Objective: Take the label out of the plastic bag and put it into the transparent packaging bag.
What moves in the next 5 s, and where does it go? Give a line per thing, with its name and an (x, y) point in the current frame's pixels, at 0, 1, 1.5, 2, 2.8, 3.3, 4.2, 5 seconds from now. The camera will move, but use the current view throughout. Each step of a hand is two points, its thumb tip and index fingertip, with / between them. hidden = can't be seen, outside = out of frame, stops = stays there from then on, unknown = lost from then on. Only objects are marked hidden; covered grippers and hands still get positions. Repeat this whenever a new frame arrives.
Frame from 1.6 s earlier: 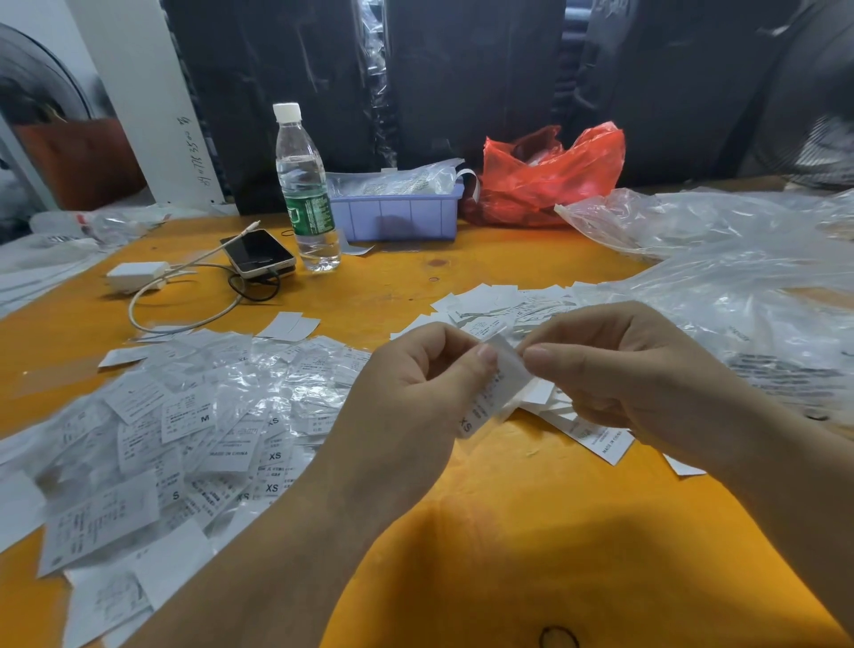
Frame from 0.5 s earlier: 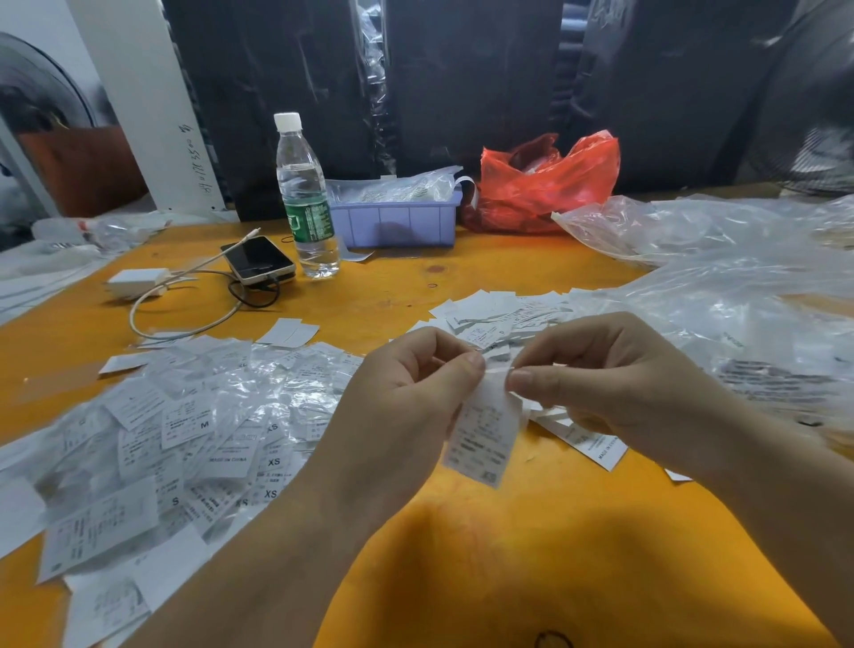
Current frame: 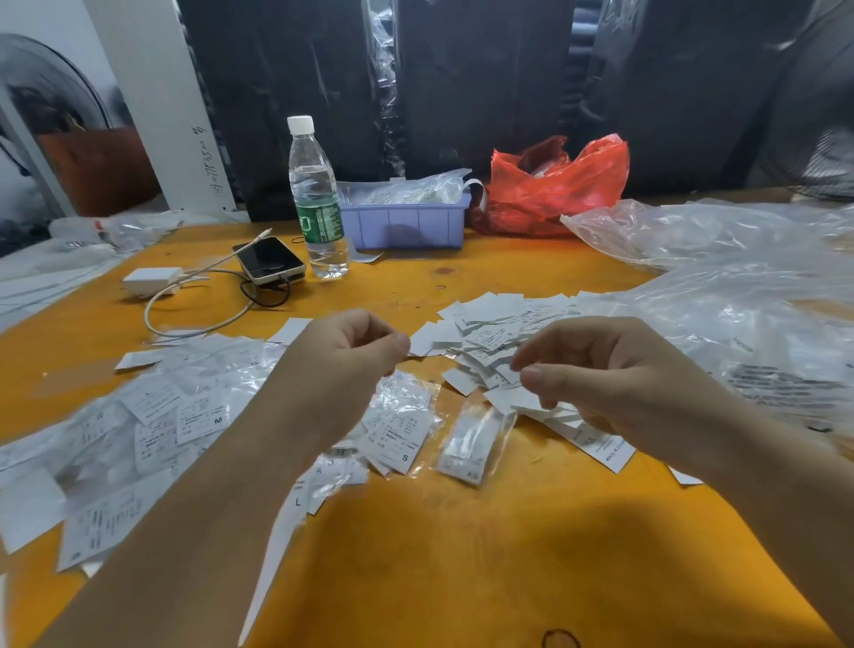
white label in clear sleeve: (474, 441) (410, 452) (413, 439) hidden hidden hidden hidden hidden
small transparent packaging bag: hidden hidden hidden (541, 443) (507, 417) (506, 410) (509, 403) (512, 410)
left hand: (409, 329)/(409, 348) (426, 376)/(431, 385) (436, 363)/(410, 366) (536, 411)/(510, 447) (489, 386)/(488, 406) (505, 389)/(497, 366) (494, 402)/(487, 415) (514, 410)/(503, 416)
right hand: (515, 378)/(506, 373) (499, 442)/(498, 439) (492, 400)/(485, 414) (482, 361)/(460, 390) (508, 412)/(514, 416) (500, 407)/(516, 422) (522, 399)/(517, 393) (556, 333)/(553, 337)

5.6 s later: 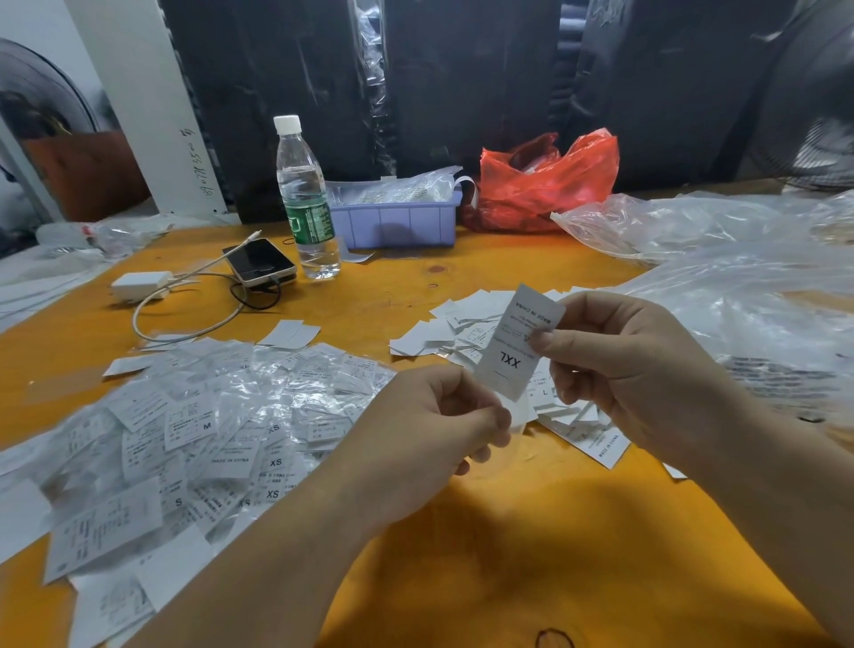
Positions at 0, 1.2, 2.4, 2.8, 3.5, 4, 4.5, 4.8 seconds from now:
white XXL label: (519, 342) (543, 320) (528, 335) (527, 344) (535, 337) (522, 352) (517, 365) (516, 367)
small transparent packaging bag: (504, 417) (509, 416) (513, 423) (506, 419) (501, 429) stops
left hand: (509, 413)/(503, 418) (511, 417)/(517, 429) (519, 414)/(516, 429) (510, 402)/(504, 419) (499, 394)/(505, 418) (496, 387)/(503, 419) (489, 382)/(494, 420) (488, 381)/(490, 416)
right hand: (533, 343)/(529, 340) (544, 336)/(523, 324) (530, 351)/(514, 337) (522, 361)/(505, 347) (543, 358)/(510, 339) (529, 375)/(501, 358) (524, 389)/(493, 370) (526, 354)/(504, 368)

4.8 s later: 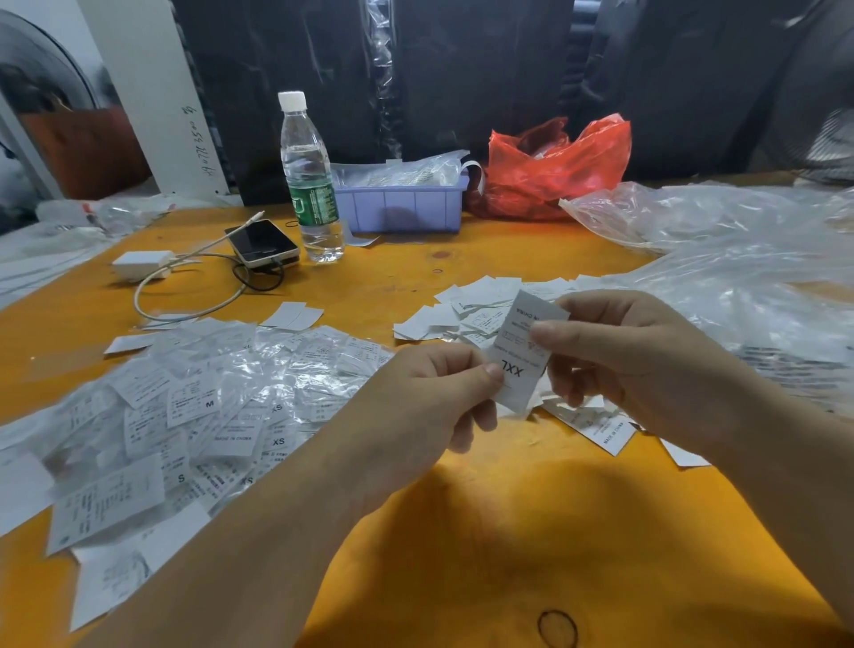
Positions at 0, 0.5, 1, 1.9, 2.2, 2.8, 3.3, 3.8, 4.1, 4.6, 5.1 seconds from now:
white XXL label: (524, 350) (503, 382) (502, 384) (497, 390) (496, 388) (493, 399) (489, 377) (488, 378) (486, 387) stops
small transparent packaging bag: (502, 412) (491, 402) (492, 400) (489, 399) (489, 396) (489, 404) (485, 384) (486, 386) (483, 392) stops
left hand: (495, 365)/(496, 400) (493, 364)/(499, 398) (486, 343)/(512, 371) (480, 347)/(488, 379) (482, 347)/(488, 378) (498, 353)/(502, 383) (519, 374)/(511, 367) (505, 387)/(499, 359) (508, 384)/(501, 355) (509, 369)/(500, 356) (471, 342)/(478, 369)
right hand: (537, 336)/(513, 351) (529, 372)/(518, 367) (529, 368)/(521, 369) (533, 354)/(525, 370) (529, 369)/(525, 382) (523, 357)/(537, 385) (525, 354)/(529, 374) (522, 354)/(521, 372) (515, 364)/(512, 376) (522, 365)/(508, 384) (520, 355)/(512, 381)

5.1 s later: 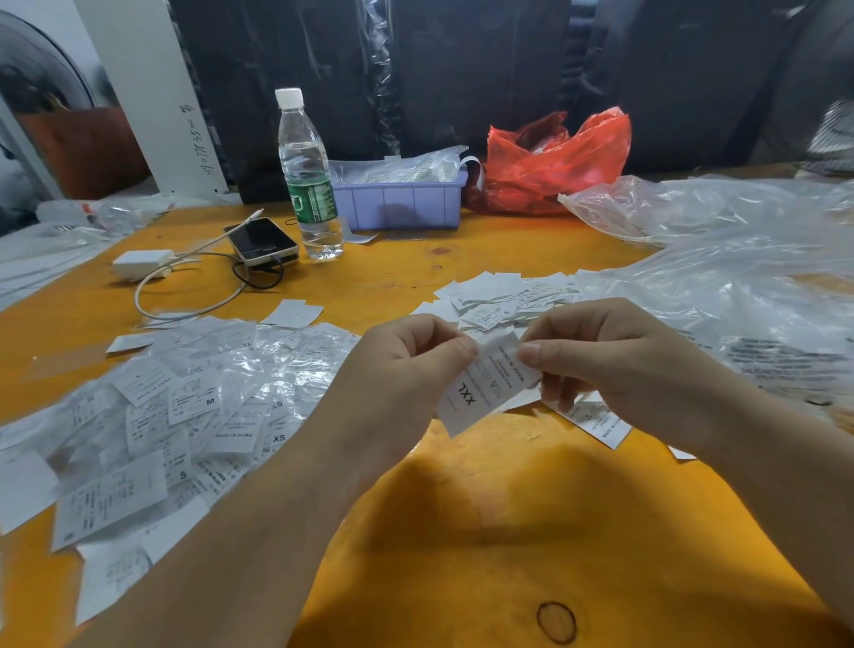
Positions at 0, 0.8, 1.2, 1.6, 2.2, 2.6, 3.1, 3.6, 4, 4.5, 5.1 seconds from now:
white XXL label: (484, 383) (475, 409) (481, 404) (482, 410) (334, 404) stops
small transparent packaging bag: (484, 387) (478, 409) (483, 404) (484, 408) (330, 401) stops
white S label: hidden hidden hidden hidden hidden hidden (584, 340) (529, 383) (484, 354) (523, 377) (517, 396)
left hand: (469, 337)/(476, 365) (485, 347)/(492, 368) (481, 345)/(493, 381) (491, 362)/(492, 383) (354, 328)/(338, 313) (562, 446)/(545, 422) (527, 420)/(519, 406) (516, 378)/(512, 394) (492, 352)/(495, 364) (529, 360)/(517, 341) (506, 378)/(505, 354)
right hand: (518, 350)/(510, 376) (509, 383)/(510, 386) (515, 370)/(516, 377) (512, 373)/(511, 377) (555, 350)/(546, 338) (563, 350)/(546, 343) (556, 337)/(554, 343) (514, 369)/(504, 354) (531, 343)/(531, 354) (525, 370)/(513, 333) (576, 359)/(581, 368)

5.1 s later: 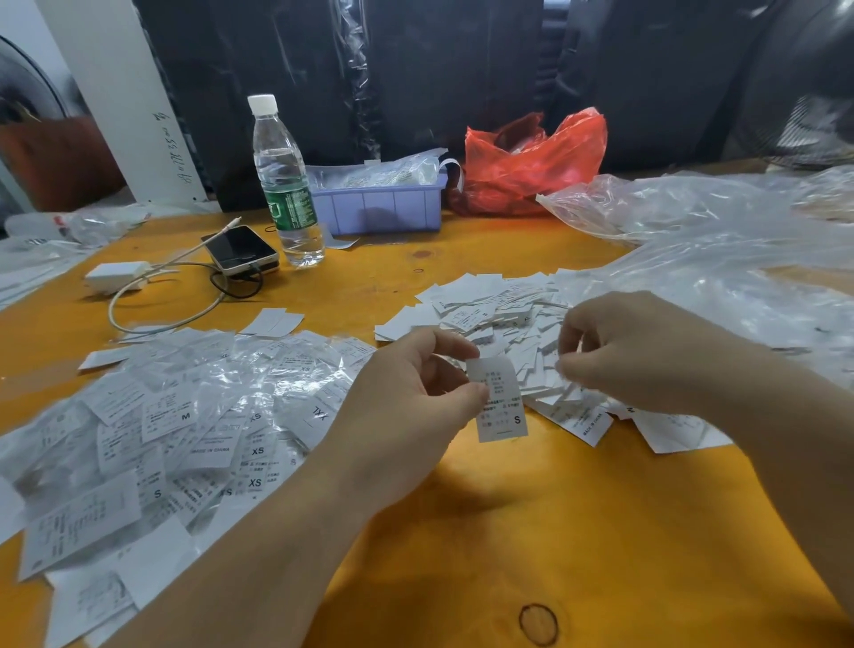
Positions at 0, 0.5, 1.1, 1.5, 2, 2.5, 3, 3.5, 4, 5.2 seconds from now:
white S label: (496, 398) (502, 404) (507, 410) (509, 411) (517, 415) (514, 419) (519, 408) (471, 382) (468, 394) (495, 410)
small transparent packaging bag: hidden hidden hidden hidden hidden hidden (513, 336) (493, 366) (487, 421) (498, 407)
large clear printed plastic bag: (727, 301) (772, 290) (780, 310) (793, 308) (805, 315) (835, 307) (765, 313) stops
left hand: (485, 381)/(483, 356) (494, 385)/(491, 367) (495, 388)/(498, 367) (499, 393)/(500, 367) (506, 401)/(505, 371) (499, 402)/(508, 372) (507, 394)/(508, 359) (451, 357)/(472, 329) (479, 349)/(489, 374) (489, 359)/(491, 386)
right hand: (556, 358)/(560, 367) (640, 309)/(656, 321) (665, 316)/(651, 316) (642, 330)/(646, 311) (642, 332)/(635, 321) (655, 308)/(637, 301) (539, 321)/(526, 309) (509, 364)/(497, 321) (487, 410)/(465, 355) (487, 395)/(509, 414)

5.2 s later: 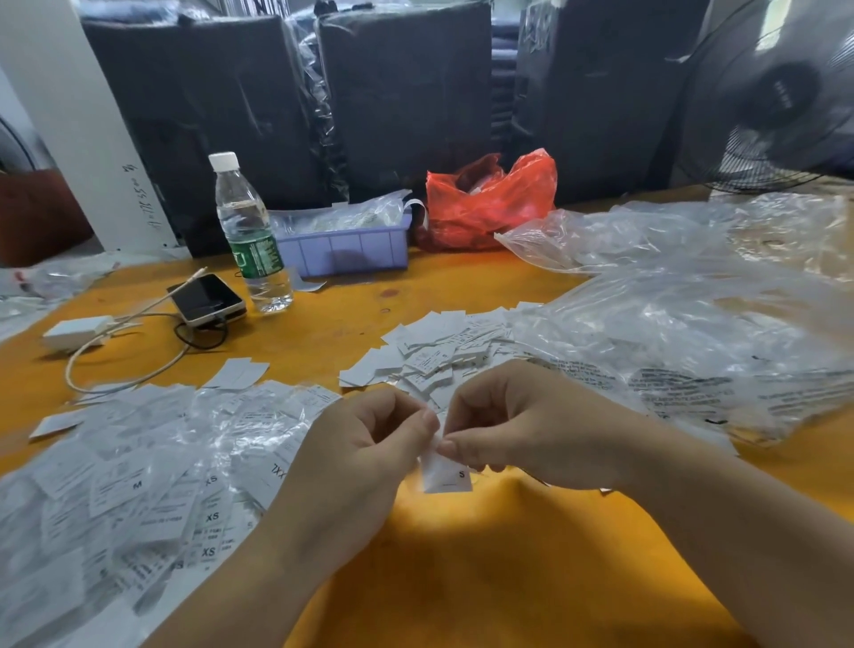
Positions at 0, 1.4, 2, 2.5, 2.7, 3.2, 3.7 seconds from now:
white S label: (443, 461) (427, 444) (401, 437) (414, 423) (411, 434) (382, 376) (399, 362)
small transparent packaging bag: (447, 457) (436, 438) (435, 414) (446, 438) (440, 422) (445, 424) (439, 448)
left hand: (434, 410)/(441, 435) (439, 409)/(435, 422) (415, 401)/(409, 423) (437, 407)/(446, 428) (420, 389)/(424, 413) (379, 373)/(373, 376) (394, 377)/(367, 321)
right hand: (435, 446)/(458, 463) (425, 443)/(435, 453) (449, 394)/(452, 410) (428, 431)/(450, 445) (437, 428)/(449, 439) (439, 440)/(457, 432) (441, 469)/(447, 474)

